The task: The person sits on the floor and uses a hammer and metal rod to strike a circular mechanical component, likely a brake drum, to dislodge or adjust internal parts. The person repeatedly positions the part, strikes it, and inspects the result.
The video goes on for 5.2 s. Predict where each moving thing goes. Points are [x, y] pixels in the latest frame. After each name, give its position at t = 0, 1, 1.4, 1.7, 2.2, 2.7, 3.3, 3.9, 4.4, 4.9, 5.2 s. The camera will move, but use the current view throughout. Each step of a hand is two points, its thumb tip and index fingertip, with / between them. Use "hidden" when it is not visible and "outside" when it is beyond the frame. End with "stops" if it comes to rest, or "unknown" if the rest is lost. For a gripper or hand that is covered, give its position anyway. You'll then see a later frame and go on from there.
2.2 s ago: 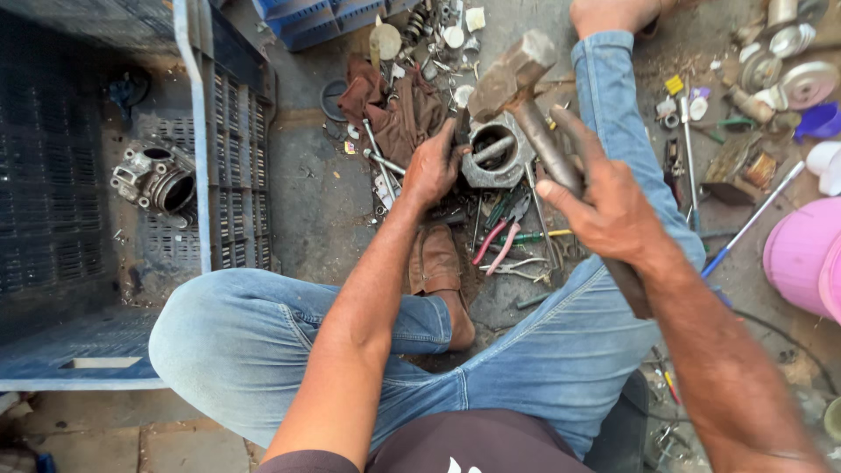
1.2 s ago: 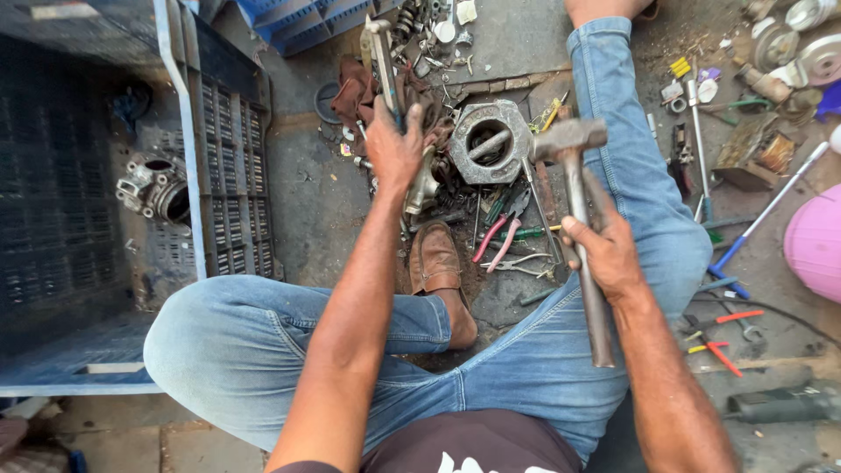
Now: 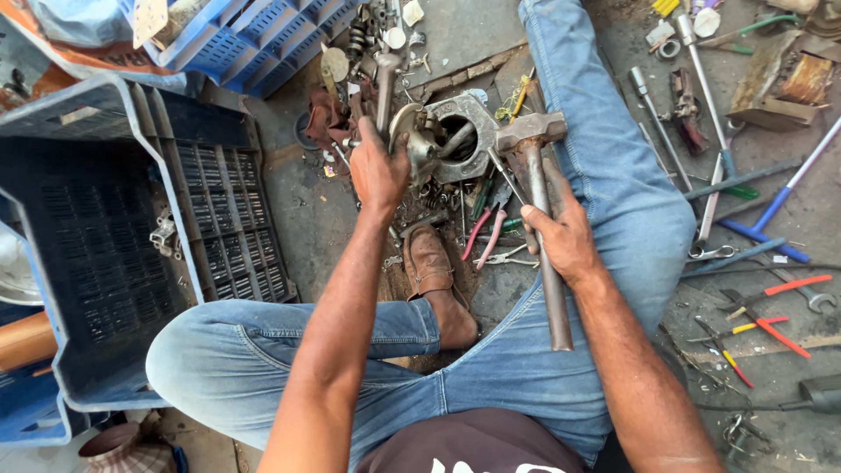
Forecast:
steel-handled hammer: [541, 210] [533, 209] [531, 212] [531, 214] [516, 194] [513, 199] [469, 220] [452, 243] [442, 248] stops
long steel chisel rod: [382, 116] [377, 134] [389, 143] [404, 150] [403, 128] [390, 116] [287, 131] [196, 150] [203, 149] [195, 146] [193, 145]
round metal brake plate with lever: [414, 142] [400, 135] [404, 133] [407, 135] [410, 138] [399, 136] [381, 124] [381, 124] [381, 124] [380, 119] [390, 122]
left hand: [402, 132]/[377, 131] [379, 132]/[367, 117] [389, 137]/[385, 117] [406, 131]/[402, 125] [414, 134]/[401, 127] [407, 113]/[385, 116] [287, 133]/[295, 150] [173, 142]/[230, 161] [185, 136]/[234, 161] [179, 136]/[231, 160] [173, 134]/[231, 160]
right hand: [523, 212]/[542, 162] [517, 216]/[532, 163] [516, 217]/[530, 165] [516, 218]/[529, 167] [503, 200]/[520, 146] [507, 206]/[525, 156] [464, 218]/[477, 225] [452, 251]/[467, 250] [436, 145]/[437, 114] [390, 103]/[401, 56] [392, 110]/[391, 96]

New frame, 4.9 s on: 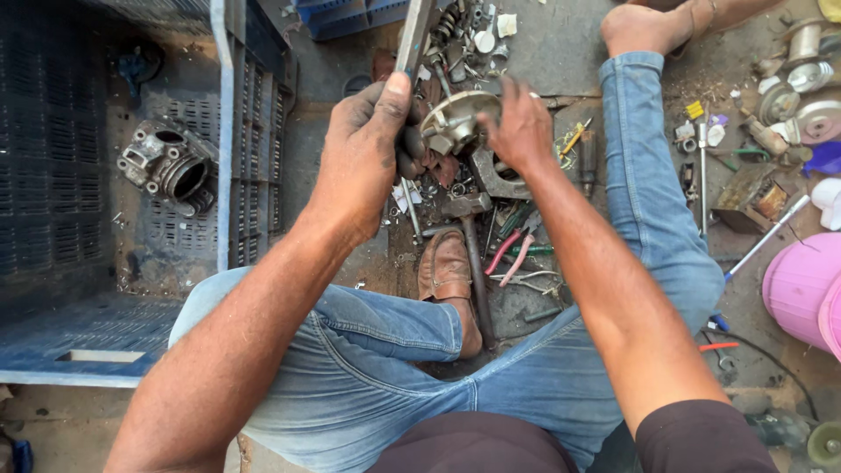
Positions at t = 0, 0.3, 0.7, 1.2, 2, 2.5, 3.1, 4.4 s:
long steel chisel rod: [399, 92] [399, 91] [407, 93] [411, 95] [411, 102] [421, 107] [490, 143] [549, 167]
round metal brake plate with lever: [460, 122] [458, 128] [503, 107] [559, 107] [579, 127] [552, 131] [543, 126] [564, 141]
left hand: [400, 76]/[422, 122] [397, 72]/[421, 121] [408, 77]/[430, 122] [412, 77]/[429, 123] [413, 93]/[427, 132] [421, 101]/[435, 135] [510, 157]/[500, 127] [549, 176]/[573, 143]
right hand: [478, 112]/[507, 74] [467, 118]/[468, 104] [530, 111]/[536, 101] [573, 121]/[585, 115] [595, 148]/[604, 142] [563, 151]/[583, 144] [559, 140]/[576, 134] [587, 175]/[614, 162]

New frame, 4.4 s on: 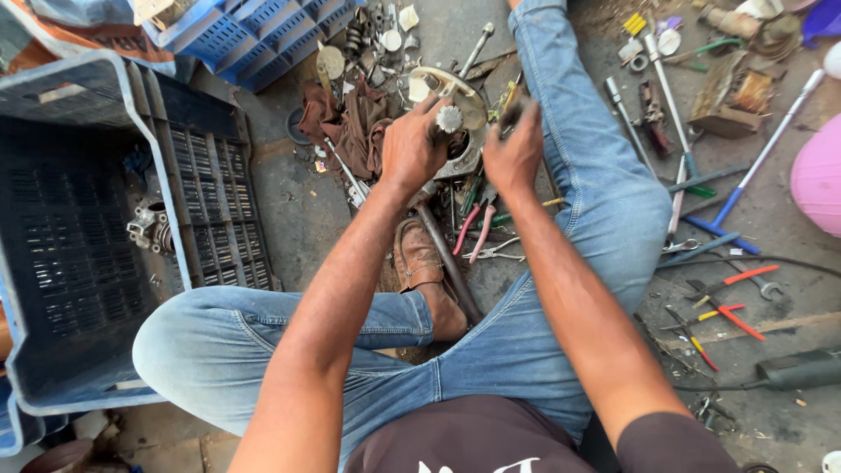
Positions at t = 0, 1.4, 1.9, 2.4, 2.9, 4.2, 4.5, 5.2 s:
steel-handled hammer: [443, 250] [435, 258] [542, 215] [557, 207] [554, 207] [567, 192] [748, 242] [736, 242]
long steel chisel rod: [439, 129] [465, 117] [467, 129] [475, 131] [490, 136] [482, 124] stops
round metal brake plate with lever: [447, 100] [436, 100] [444, 110] [451, 110] [461, 111] [453, 93] [462, 102] [466, 102]
left hand: [445, 137]/[450, 100] [473, 134]/[482, 84] [471, 146]/[482, 105] [478, 150]/[485, 114] [479, 153]/[486, 112] [499, 107]/[461, 63] [494, 109]/[454, 68] [497, 110]/[438, 65]
right hand: [496, 126]/[515, 105] [424, 267]/[429, 269] [523, 251]/[521, 248] [559, 239]/[537, 253] [556, 234]/[536, 248] [579, 240]/[569, 255] [629, 278]/[598, 268] [563, 231]/[557, 254]

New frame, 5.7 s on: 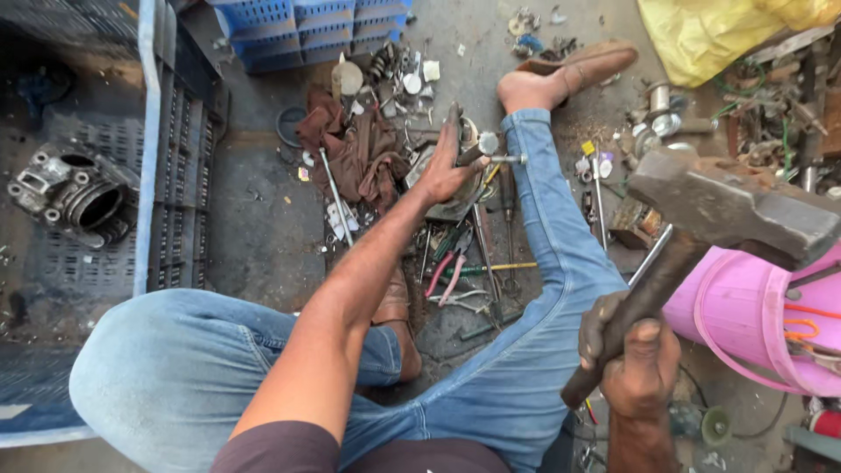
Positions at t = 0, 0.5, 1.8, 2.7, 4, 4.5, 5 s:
steel-handled hammer: [664, 276] [543, 233] [461, 320] [433, 292] [445, 318] stops
long steel chisel rod: [472, 154] [484, 156] [343, 111] [295, 179] stops
round metal brake plate with lever: [459, 151] [470, 144] [418, 149] [390, 138] [402, 251] [412, 255] [422, 233]
left hand: [488, 164]/[453, 104] [492, 168]/[462, 112] [375, 109]/[360, 93] [384, 141]/[401, 115] [390, 203]/[389, 186] [400, 202]/[387, 197] [421, 222]/[403, 190]
right hand: [650, 333]/[600, 315] [562, 290]/[562, 269] [445, 299]/[445, 305] [415, 289]/[415, 296] [441, 253]/[472, 234] [449, 256]/[478, 233] [447, 229]/[478, 202]

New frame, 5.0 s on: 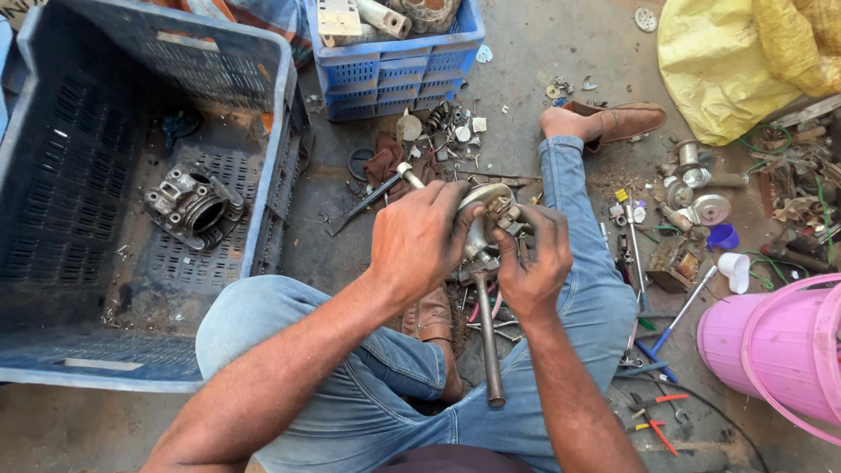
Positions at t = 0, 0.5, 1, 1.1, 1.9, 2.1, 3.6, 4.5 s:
round metal brake plate with lever: [476, 230] [483, 227] [476, 231] [481, 227] [473, 233] [462, 233] [450, 261] [463, 239]
left hand: [481, 208]/[466, 188] [478, 205]/[471, 182] [471, 187]/[443, 192] [478, 193]/[449, 193] [472, 183]/[449, 194] [462, 183]/[444, 188] [447, 203]/[439, 216] [473, 265]/[433, 252]
right hand: [495, 227]/[520, 207] [497, 226]/[528, 210] [499, 228]/[527, 209] [505, 226]/[532, 208] [505, 225]/[531, 205] [503, 222]/[518, 199] [497, 260]/[512, 250] [498, 208]/[518, 203]

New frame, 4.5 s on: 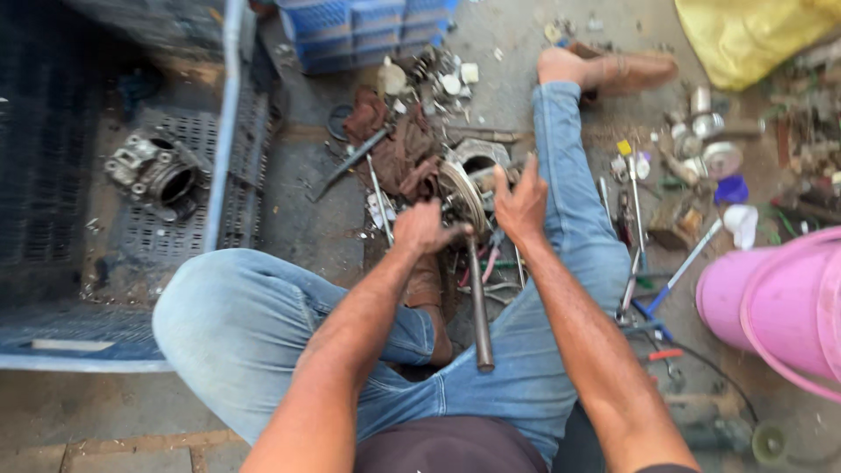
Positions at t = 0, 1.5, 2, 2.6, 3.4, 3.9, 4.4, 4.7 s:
steel-handled hammer: [477, 286] [472, 281] [516, 226] [486, 229] [493, 237] [497, 227] [532, 218] [494, 221]
round metal brake plate with lever: [461, 200] [429, 200] [423, 201] [417, 201] [417, 197] [431, 203] [434, 190] [433, 192]
left hand: [472, 227]/[432, 214] [438, 229]/[401, 219] [408, 213]/[409, 220] [398, 211]/[397, 219] [404, 213]/[392, 176] [449, 205]/[454, 178] [449, 178]/[436, 168] [448, 172]/[434, 160]
right hand: [498, 166]/[520, 159] [453, 275]/[455, 282] [509, 237]/[509, 239] [485, 237]/[495, 248] [488, 232]/[483, 251] [489, 216]/[483, 233] [522, 215]/[517, 213] [487, 226]/[491, 238]

